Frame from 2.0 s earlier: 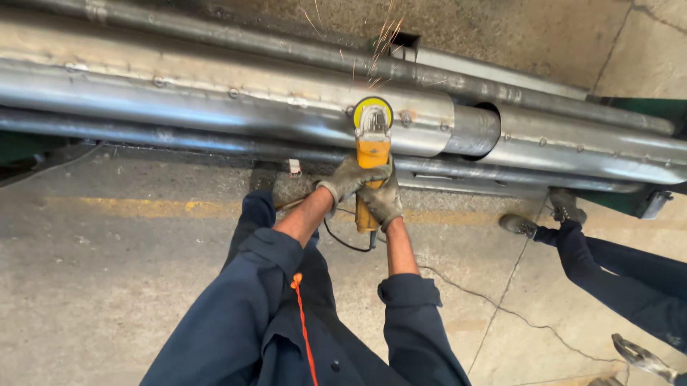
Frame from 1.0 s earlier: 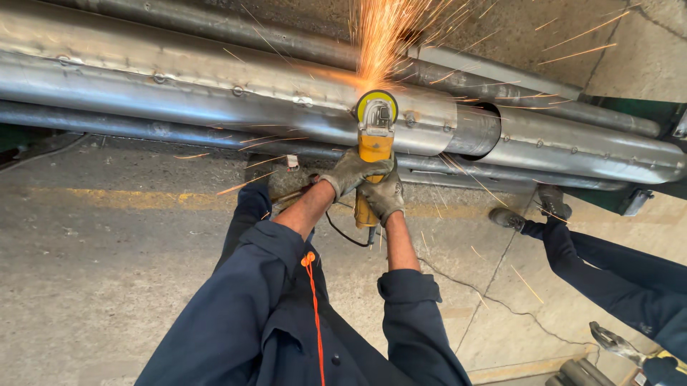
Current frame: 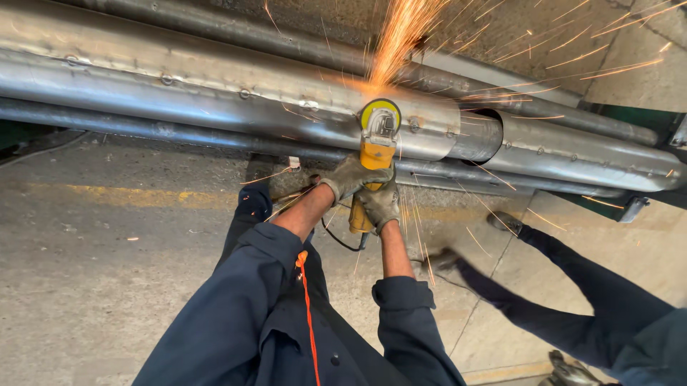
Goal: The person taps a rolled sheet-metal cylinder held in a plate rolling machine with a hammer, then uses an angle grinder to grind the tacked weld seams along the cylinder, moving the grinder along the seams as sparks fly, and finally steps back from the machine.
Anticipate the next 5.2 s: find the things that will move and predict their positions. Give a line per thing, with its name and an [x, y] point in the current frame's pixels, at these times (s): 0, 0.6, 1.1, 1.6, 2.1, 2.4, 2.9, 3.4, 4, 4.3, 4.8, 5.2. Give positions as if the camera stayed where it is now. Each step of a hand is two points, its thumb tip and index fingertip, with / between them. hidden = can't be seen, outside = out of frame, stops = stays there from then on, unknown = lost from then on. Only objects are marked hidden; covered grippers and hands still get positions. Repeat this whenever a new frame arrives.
yellow angle grinder: [376, 163] [374, 174] [374, 177] [378, 162] [419, 167] [432, 168] [427, 166] [426, 165] [426, 164] [420, 164] [409, 162] [425, 165]
left hand: [387, 176]/[387, 163] [386, 186]/[387, 174] [386, 189]/[388, 178] [391, 173]/[393, 165] [433, 177]/[431, 166] [448, 177]/[445, 166] [446, 176]/[441, 164] [446, 174]/[441, 162] [445, 173]/[440, 161] [438, 174]/[435, 162] [426, 170]/[422, 161] [442, 175]/[439, 165]
right hand: [355, 184]/[377, 158] [356, 195]/[371, 170] [358, 200]/[373, 180] [364, 183]/[379, 161] [404, 186]/[418, 163] [416, 186]/[428, 162] [412, 187]/[424, 163] [409, 186]/[426, 158] [411, 186]/[421, 160] [404, 185]/[414, 160] [397, 185]/[409, 159] [410, 187]/[426, 159]

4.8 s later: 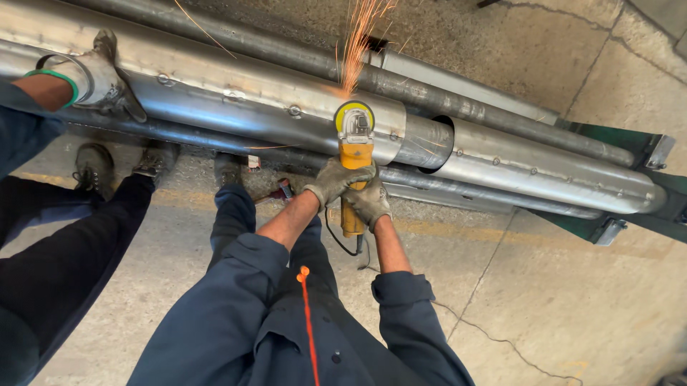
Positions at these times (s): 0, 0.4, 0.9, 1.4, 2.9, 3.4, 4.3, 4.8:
yellow angle grinder: [355, 165] [372, 170] [369, 180] [370, 183] [369, 170] [367, 180] [366, 176] [365, 168]
left hand: [369, 174]/[370, 165] [386, 180]/[387, 171] [382, 191]/[384, 181] [382, 194]/[382, 183] [385, 180]/[385, 172] [379, 190]/[381, 179] [380, 186]/[381, 175] [379, 178]/[380, 171]
right hand: [341, 188]/[358, 162] [356, 192]/[377, 165] [352, 201]/[372, 175] [352, 203]/[370, 178] [355, 190]/[374, 166] [349, 199]/[374, 171] [352, 196]/[374, 171] [350, 189]/[370, 164]

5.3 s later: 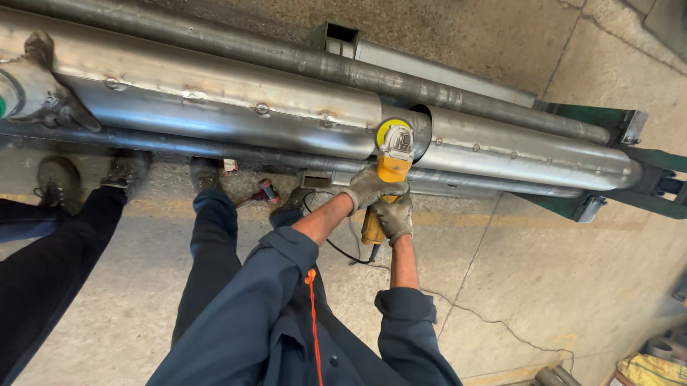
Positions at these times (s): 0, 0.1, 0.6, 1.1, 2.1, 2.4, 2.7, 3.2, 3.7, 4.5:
yellow angle grinder: [390, 178] [387, 178] [385, 172] [382, 168] [380, 182] [376, 188] [374, 176] [401, 191] [423, 248] [476, 252]
left hand: [403, 189]/[402, 177] [401, 190]/[400, 176] [400, 184]/[397, 166] [395, 180]/[395, 168] [393, 193]/[392, 179] [389, 200]/[387, 186] [388, 190]/[388, 178] [413, 206]/[412, 192] [441, 267]/[436, 246] [494, 269]/[487, 248]
right hand: [374, 196]/[385, 180] [371, 197]/[384, 179] [367, 194]/[387, 171] [363, 190]/[383, 165] [361, 201]/[378, 183] [358, 205]/[373, 186] [357, 196]/[378, 176] [381, 208]/[400, 189] [402, 263]/[420, 236] [459, 271]/[471, 243]

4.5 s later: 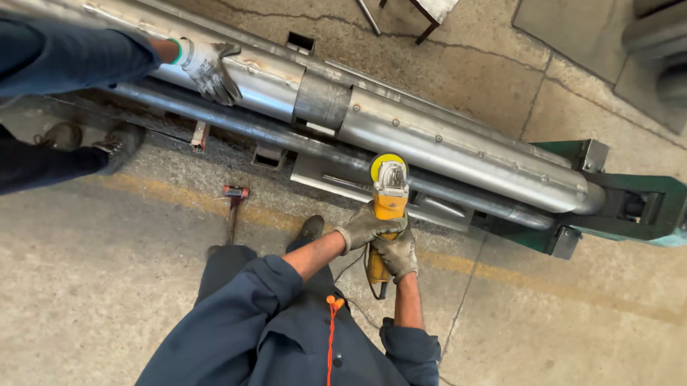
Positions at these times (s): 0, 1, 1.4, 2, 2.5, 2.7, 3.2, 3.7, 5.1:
yellow angle grinder: [389, 216] [389, 172] [385, 163] stops
left hand: [400, 228]/[402, 215] [402, 179]/[403, 172] [397, 167]/[397, 163] [394, 161]/[395, 160] [392, 162]/[391, 159] [393, 163]/[394, 160] [392, 162]/[391, 160] [391, 155]/[391, 153] [391, 162]/[391, 160]
right hand: [372, 236]/[388, 210] [373, 186]/[386, 170] [373, 176]/[380, 162] [372, 176]/[382, 161] [373, 177]/[381, 162] [373, 178]/[382, 162] [369, 180]/[378, 165] [370, 175]/[380, 162] [366, 179]/[378, 161]

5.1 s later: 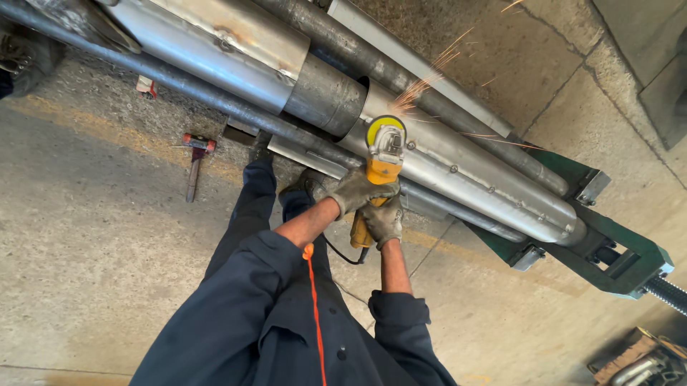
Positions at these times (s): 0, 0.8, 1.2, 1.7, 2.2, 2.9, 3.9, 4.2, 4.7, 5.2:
yellow angle grinder: [380, 179] [378, 178] [374, 173] [413, 188] [404, 190] [400, 193] [407, 192] [408, 187] [413, 192] [438, 206]
left hand: [393, 190]/[393, 179] [391, 189]/[390, 179] [389, 184]/[388, 174] [425, 202]/[422, 190] [418, 203]/[415, 191] [412, 206]/[410, 193] [418, 204]/[414, 192] [423, 197]/[420, 186] [427, 206]/[420, 194] [451, 219]/[445, 207]
right hand: [359, 198]/[377, 175] [359, 197]/[376, 177] [356, 192]/[374, 172] [392, 203]/[408, 189] [384, 204]/[403, 186] [380, 209]/[401, 193] [385, 205]/[406, 190] [387, 201]/[406, 186] [395, 208]/[415, 192] [419, 221]/[438, 205]

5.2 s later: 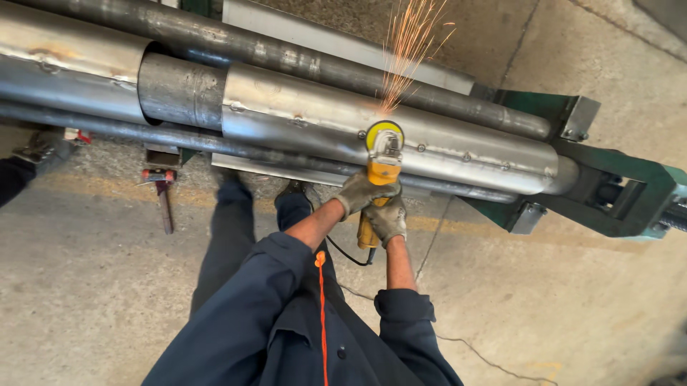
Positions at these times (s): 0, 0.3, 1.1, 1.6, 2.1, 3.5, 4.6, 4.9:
yellow angle grinder: [381, 181] [373, 180] [377, 181] [373, 177] [379, 178] [376, 180] [418, 191] [417, 194]
left hand: [394, 191]/[392, 180] [387, 188]/[386, 175] [388, 192]/[387, 180] [388, 188]/[386, 177] [389, 188]/[388, 179] [392, 191]/[389, 183] [434, 202]/[430, 190] [432, 205]/[429, 194]
right hand: [363, 201]/[383, 180] [355, 200]/[377, 177] [357, 199]/[378, 179] [357, 199]/[382, 173] [357, 197]/[378, 176] [358, 198]/[379, 179] [402, 211]/[420, 193] [402, 214]/[418, 197]

